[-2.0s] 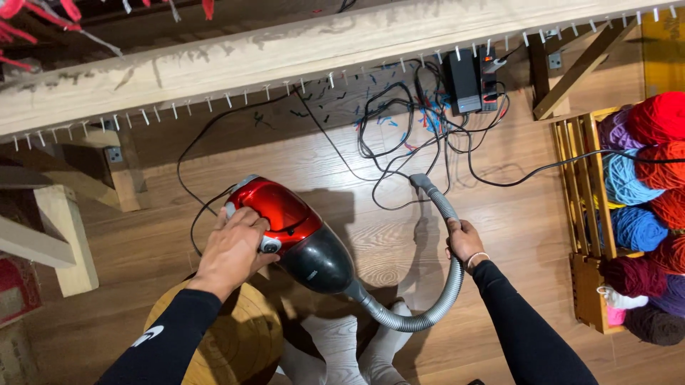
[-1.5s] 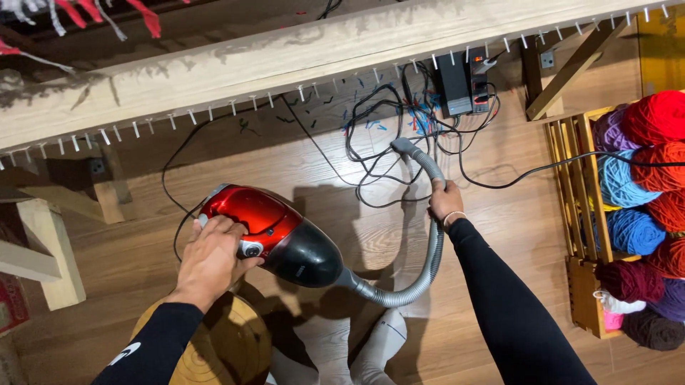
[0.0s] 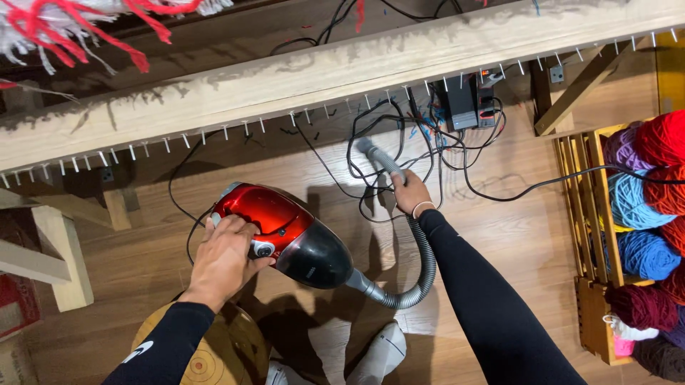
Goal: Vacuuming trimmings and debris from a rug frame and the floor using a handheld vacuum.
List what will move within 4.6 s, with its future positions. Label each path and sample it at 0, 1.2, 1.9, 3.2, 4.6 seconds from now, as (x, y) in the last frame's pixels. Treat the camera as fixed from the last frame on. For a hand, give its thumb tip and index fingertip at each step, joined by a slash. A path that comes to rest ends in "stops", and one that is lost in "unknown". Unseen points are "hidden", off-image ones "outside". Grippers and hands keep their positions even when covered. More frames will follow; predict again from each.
red handheld vacuum with gray hose: (294, 240) (246, 241) (226, 233) (311, 214) (370, 215)
left hand: (270, 263)/(255, 228) (213, 267)/(201, 229) (194, 261)/(181, 234) (286, 235)/(277, 196) (347, 228)/(345, 192)
right hand: (391, 176)/(395, 177) (316, 176)/(326, 181) (292, 177)/(300, 167) (425, 148)/(424, 158) (468, 165)/(464, 172)

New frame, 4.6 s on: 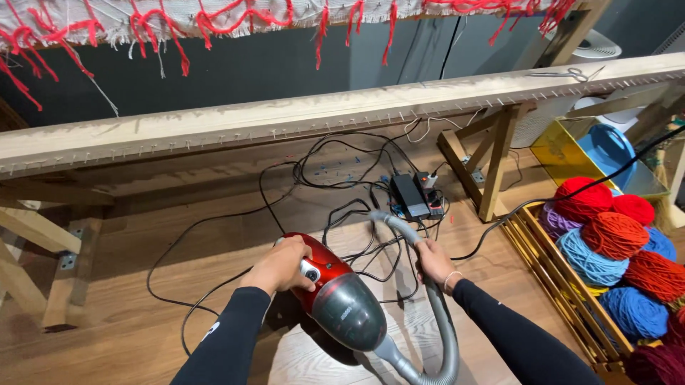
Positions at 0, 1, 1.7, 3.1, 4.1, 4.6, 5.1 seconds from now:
red handheld vacuum with gray hose: (334, 292) (315, 321) (185, 317) outside outside outside outside
left hand: (309, 292)/(308, 257) (309, 309)/(282, 290) (169, 307)/(145, 309) outside outside outside outside
right hand: (417, 244)/(416, 253) (435, 242)/(435, 252) (410, 182)/(406, 188) (139, 280)/(142, 294) (6, 356)/(14, 362) outside/(5, 323) (4, 290)/(14, 311)

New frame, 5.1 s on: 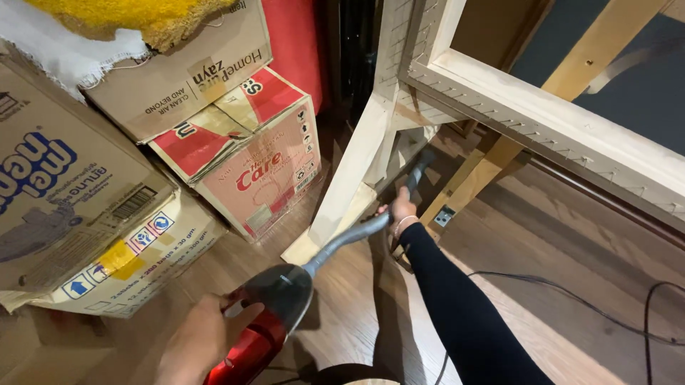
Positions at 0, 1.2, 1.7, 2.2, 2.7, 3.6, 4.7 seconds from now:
red handheld vacuum with gray hose: (262, 319) (197, 350) (205, 366) (303, 335) outside outside outside
left hand: (233, 310)/(227, 310) (186, 326)/(146, 345) (195, 333)/(150, 360) (288, 306)/(254, 316) outside outside outside
right hand: (409, 184)/(395, 198) (337, 255)/(336, 261) (370, 357)/(354, 365) (584, 384)/(553, 381) outside outside outside

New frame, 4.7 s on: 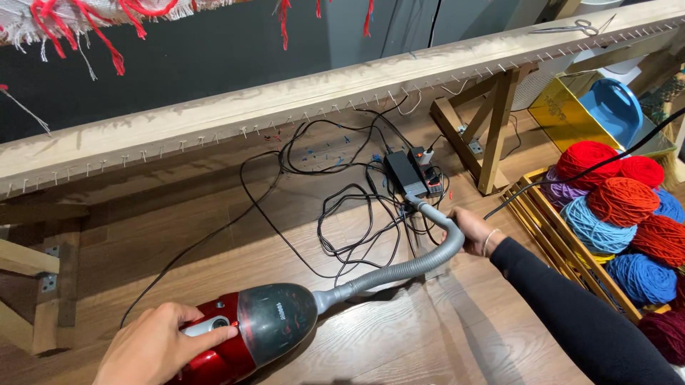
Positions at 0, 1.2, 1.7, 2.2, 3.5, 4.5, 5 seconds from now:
red handheld vacuum with gray hose: (244, 332) (252, 327) (279, 318) (276, 314) (256, 339) (268, 310) (258, 319)
left hand: (228, 332)/(202, 329) (238, 332)/(215, 325) (270, 322)/(251, 317) (265, 321)/(242, 318) (245, 350)/(227, 355) (257, 310)/(232, 312) (248, 311)/(221, 318)
right hand: (449, 214)/(442, 224) (461, 229)/(457, 236) (464, 205)/(458, 216) (447, 187)/(443, 182) (401, 184)/(395, 189) (400, 151)/(395, 157) (374, 176)/(371, 179)

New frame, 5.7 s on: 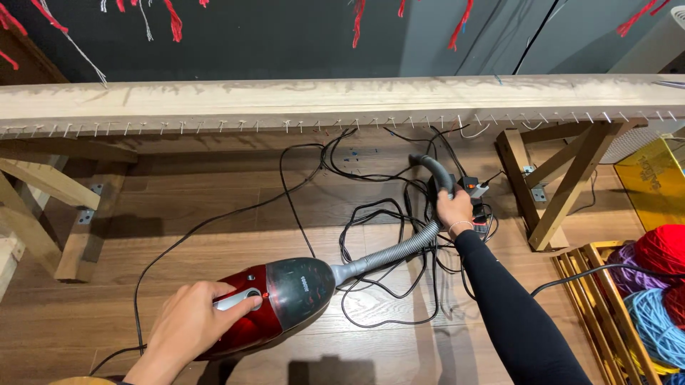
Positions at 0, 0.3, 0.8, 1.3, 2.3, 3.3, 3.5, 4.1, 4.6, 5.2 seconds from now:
red handheld vacuum with gray hose: (268, 302) (266, 310) (265, 310) (280, 311) (213, 329) (248, 294) (257, 291) (271, 301) (269, 260) (270, 266)
left hand: (259, 297)/(238, 297) (254, 300)/(234, 305) (253, 304)/(233, 309) (264, 301)/(246, 310) (188, 325)/(162, 322) (228, 307)/(209, 280) (237, 302)/(216, 282) (254, 305)/(233, 296) (256, 273)/(238, 257) (255, 272)/(238, 249)
right hand: (443, 188)/(448, 184) (421, 195)/(419, 189) (427, 194)/(425, 186) (452, 191)/(447, 194) (370, 210)/(365, 207) (429, 203)/(424, 195) (430, 197)/(429, 195) (411, 201)/(406, 198) (430, 190)/(429, 176) (412, 196)/(409, 177)

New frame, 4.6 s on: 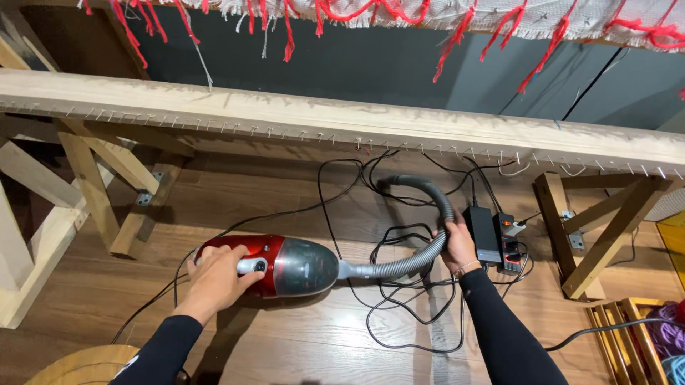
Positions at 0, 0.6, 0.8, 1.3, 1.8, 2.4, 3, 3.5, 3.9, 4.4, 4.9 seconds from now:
red handheld vacuum with gray hose: (275, 266) (276, 272) (280, 274) (302, 273) (303, 266) (301, 265) (296, 265) (296, 262) (297, 266) (323, 248) (326, 250)
left hand: (260, 278)/(246, 259) (260, 276)/(248, 252) (265, 276)/(251, 252) (294, 270)/(281, 247) (292, 264)/(277, 246) (287, 259)/(278, 241) (284, 257)/(274, 244) (283, 255)/(273, 245) (285, 258)/(275, 251) (313, 240)/(302, 234) (320, 242)/(308, 237)
right hand: (446, 221)/(447, 207) (426, 224)/(426, 205) (408, 225)/(405, 210) (399, 218)/(406, 217) (414, 195)/(413, 198) (391, 186)/(390, 182) (369, 179)/(368, 185) (412, 177)/(409, 182) (446, 195)/(442, 204) (483, 210)/(479, 214) (475, 197)/(470, 206)

